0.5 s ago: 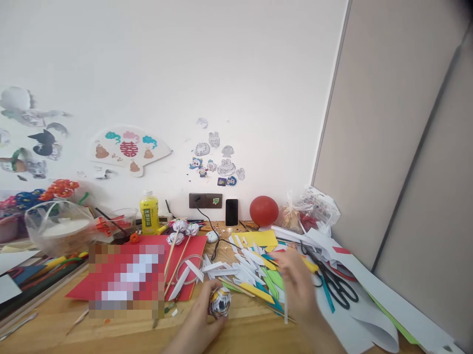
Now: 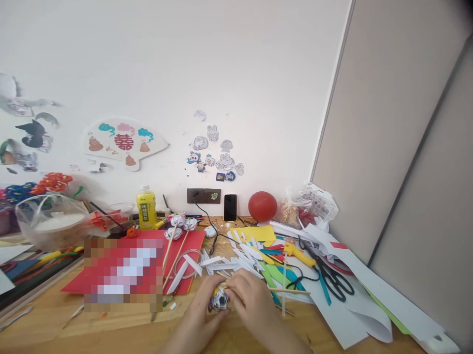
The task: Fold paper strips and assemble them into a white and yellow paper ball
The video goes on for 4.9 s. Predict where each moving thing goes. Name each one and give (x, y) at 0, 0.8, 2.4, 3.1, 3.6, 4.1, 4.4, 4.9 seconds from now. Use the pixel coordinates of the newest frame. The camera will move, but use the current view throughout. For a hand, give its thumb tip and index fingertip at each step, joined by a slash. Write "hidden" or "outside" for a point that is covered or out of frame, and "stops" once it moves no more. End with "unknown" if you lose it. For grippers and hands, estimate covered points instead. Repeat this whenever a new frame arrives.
white and yellow paper ball: (219, 299) (218, 305) hidden hidden (211, 322) (214, 326) (214, 323) (213, 322)
long wooden skewer: (271, 289) (277, 309) (270, 277) (282, 274) (274, 273) stops
left hand: (220, 308)/(227, 281) (221, 321)/(230, 287) unknown
right hand: (230, 289)/(225, 292) (224, 292)/(225, 293) (249, 268)/(248, 274) (255, 261)/(253, 267) (219, 312)/(221, 308) (217, 302)/(220, 309) (224, 302)/(222, 306) (223, 301)/(219, 304)

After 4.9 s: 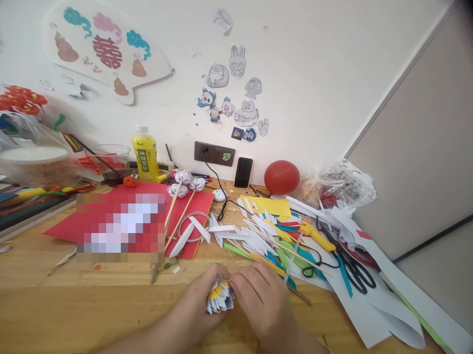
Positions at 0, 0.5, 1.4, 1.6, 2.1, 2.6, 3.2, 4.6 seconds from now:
white and yellow paper ball: (220, 296) (221, 296) (222, 298) (221, 298) (221, 302) (221, 299) (220, 307) (220, 305)
right hand: (237, 280)/(231, 282) (238, 281)/(231, 284) (239, 280)/(233, 286) (238, 280)/(234, 285) (239, 283)/(232, 283) (240, 287)/(230, 283) (246, 294)/(236, 291) (240, 287)/(234, 290)

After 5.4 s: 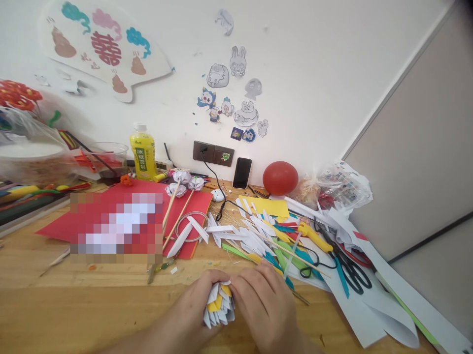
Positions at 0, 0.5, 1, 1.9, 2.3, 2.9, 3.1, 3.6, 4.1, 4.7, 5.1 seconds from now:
left hand: (213, 313)/(228, 286) (214, 314)/(228, 287) (213, 314)/(229, 286) (214, 314)/(228, 286) (212, 312)/(228, 283) (225, 312)/(228, 285) (224, 312)/(227, 286) (223, 315)/(229, 288) (222, 311)/(227, 283) (222, 312)/(226, 283) (224, 319)/(231, 290)
right hand: (238, 287)/(230, 281) (240, 285)/(231, 284) (239, 281)/(235, 293) (239, 282)/(230, 279) (240, 280)/(231, 281) (232, 280)/(233, 284) (232, 277)/(235, 284) (232, 280)/(235, 287) (237, 282)/(230, 284) (236, 276)/(232, 287) (233, 284)/(235, 287)

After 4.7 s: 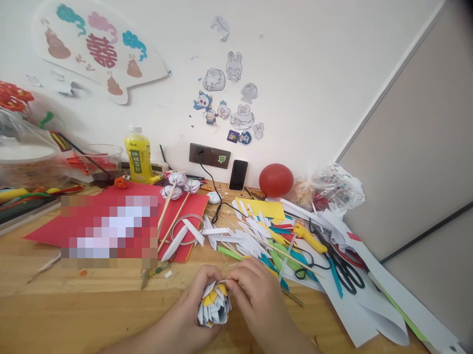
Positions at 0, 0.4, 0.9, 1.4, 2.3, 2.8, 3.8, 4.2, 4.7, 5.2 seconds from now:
white and yellow paper ball: (214, 304) (213, 305) (213, 303) (213, 304) (213, 304) (213, 304) (213, 299) (215, 292) (215, 302) (216, 301)
thin toothpick-like stick: (223, 281) (224, 285) (224, 282) (226, 285) (224, 284) (225, 284) (225, 279) (247, 255) (224, 282) (223, 282)
left hand: (216, 316)/(221, 287) (218, 323)/(225, 293) (218, 320)/(223, 289) (215, 321)/(223, 291) (210, 323)/(221, 290) (211, 324)/(222, 290) (216, 316)/(221, 281) (217, 326)/(221, 276) (218, 330)/(227, 286) (218, 311)/(226, 290)
right hand: (231, 279)/(226, 291) (227, 287)/(230, 290) (229, 284)/(229, 287) (229, 284)/(228, 291) (232, 279)/(223, 291) (231, 281)/(228, 288) (237, 278)/(229, 283) (256, 258)/(247, 260) (229, 285)/(227, 288) (232, 280)/(228, 287)

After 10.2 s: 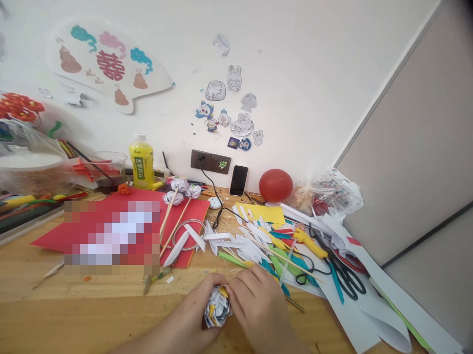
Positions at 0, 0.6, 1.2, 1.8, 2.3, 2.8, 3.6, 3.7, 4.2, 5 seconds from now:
white and yellow paper ball: (217, 307) (218, 306) (218, 306) (218, 308) (218, 309) (218, 310) (218, 308) (217, 307) (214, 296) (214, 301)
left hand: (218, 317)/(231, 292) (210, 319)/(230, 290) (210, 320)/(229, 289) (214, 318)/(228, 291) (215, 320)/(228, 295) (215, 320)/(228, 296) (216, 322)/(228, 293) (218, 317)/(228, 293) (218, 320)/(226, 280) (217, 321)/(227, 291)
right hand: (234, 283)/(231, 296) (233, 281)/(230, 292) (233, 281)/(229, 292) (232, 284)/(231, 294) (234, 284)/(233, 298) (234, 284)/(229, 298) (233, 284)/(227, 297) (232, 283)/(225, 292) (237, 281)/(235, 288) (232, 285)/(230, 299)

